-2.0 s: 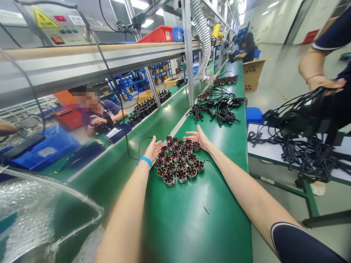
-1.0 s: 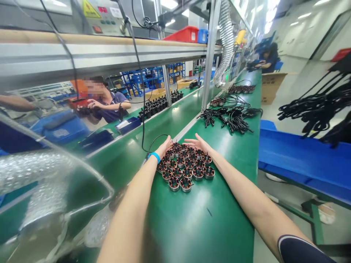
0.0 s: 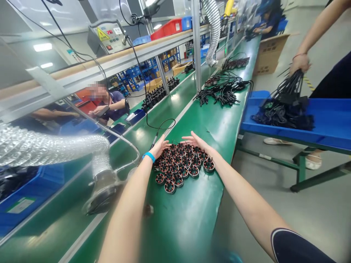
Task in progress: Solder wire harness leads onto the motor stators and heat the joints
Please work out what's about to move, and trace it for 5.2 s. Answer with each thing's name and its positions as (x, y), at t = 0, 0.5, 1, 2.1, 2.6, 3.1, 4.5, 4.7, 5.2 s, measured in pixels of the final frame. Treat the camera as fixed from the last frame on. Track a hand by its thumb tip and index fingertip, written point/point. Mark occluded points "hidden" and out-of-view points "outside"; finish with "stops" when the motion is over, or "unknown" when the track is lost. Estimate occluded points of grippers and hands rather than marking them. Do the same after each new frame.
cluster of copper-wound motor stators: (182, 163) (178, 168) stops
left hand: (163, 134)/(170, 140) (161, 138)/(164, 142) (158, 139)/(164, 144) unknown
right hand: (191, 132)/(181, 139) (187, 137)/(178, 144) (187, 137)/(177, 144) (192, 132)/(193, 135) (159, 144)/(160, 143) (157, 148)/(159, 148) (158, 148)/(160, 147) (158, 149)/(160, 149) (161, 151)/(158, 149)

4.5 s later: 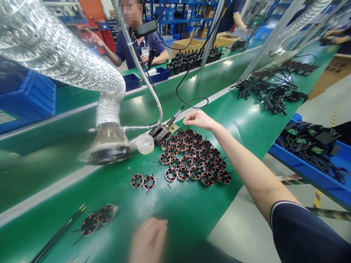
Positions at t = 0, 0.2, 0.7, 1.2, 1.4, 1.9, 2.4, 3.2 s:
left hand: (165, 226)/(168, 224) (165, 226)/(168, 225) (163, 211)/(169, 201) (165, 197)/(169, 194) (164, 194)/(169, 190) (183, 147)/(185, 145) (191, 120)/(192, 121) (191, 123)/(190, 124)
right hand: (183, 124)/(184, 124) (182, 126)/(183, 126) (183, 128)/(179, 125) (184, 130)/(181, 126) (186, 128)/(186, 126) (192, 127)/(188, 126) (194, 123)/(189, 126) (194, 124)/(191, 127)

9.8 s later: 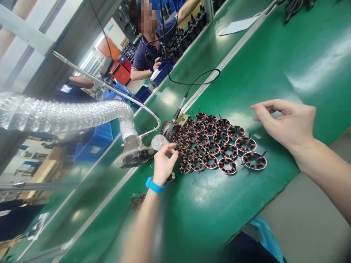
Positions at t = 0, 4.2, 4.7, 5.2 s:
corded soldering iron: (178, 113) hidden (265, 150) (243, 154)

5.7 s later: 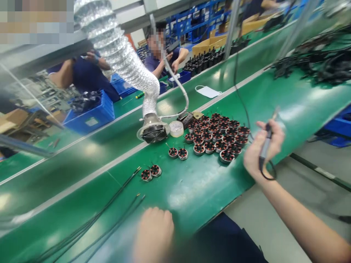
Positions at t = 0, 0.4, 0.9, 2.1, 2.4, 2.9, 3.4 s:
corded soldering iron: (267, 141) (199, 170) (157, 168) (232, 152) (219, 136) (227, 142) (182, 175)
round copper-wound motor stator: (146, 175) (146, 175) (141, 178) (166, 167) (166, 167) (167, 168) (170, 182)
round copper-wound motor stator: (156, 171) (156, 171) (153, 171) (192, 161) stops
left hand: (169, 215)/(169, 223) (134, 194)/(138, 200) (150, 180)/(145, 174) (164, 177)/(154, 170) (167, 181)/(163, 178) (166, 174)/(171, 172) (163, 184)/(161, 193)
right hand: (261, 133)/(268, 121) (189, 166)/(181, 158) (154, 178)/(148, 168) (216, 155)/(218, 146) (213, 139)/(210, 132) (215, 143)/(213, 134) (177, 184)/(171, 172)

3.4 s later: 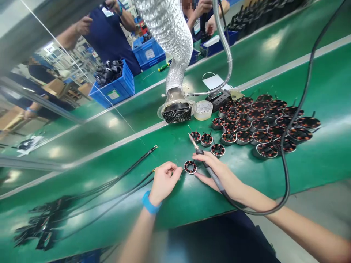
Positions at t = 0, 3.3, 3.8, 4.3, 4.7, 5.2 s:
corded soldering iron: (206, 163) (190, 158) (185, 155) (179, 155) (174, 157) (171, 155)
round copper-wound motor stator: (190, 167) (177, 161) (175, 158) (169, 158) (169, 158) (165, 159)
black wire harness with circuit board: (99, 188) (102, 197) (89, 200) (87, 193) (80, 195) (71, 193)
left hand: (182, 168)/(179, 175) (102, 196)/(107, 192) (163, 167)/(164, 169) (167, 161)/(169, 162) (162, 162)/(167, 161) (155, 157)/(157, 158)
right hand: (197, 171)/(193, 158) (179, 163)/(177, 151) (177, 162)/(172, 151) (170, 161)/(165, 152) (164, 159)/(160, 154) (157, 159)/(160, 152)

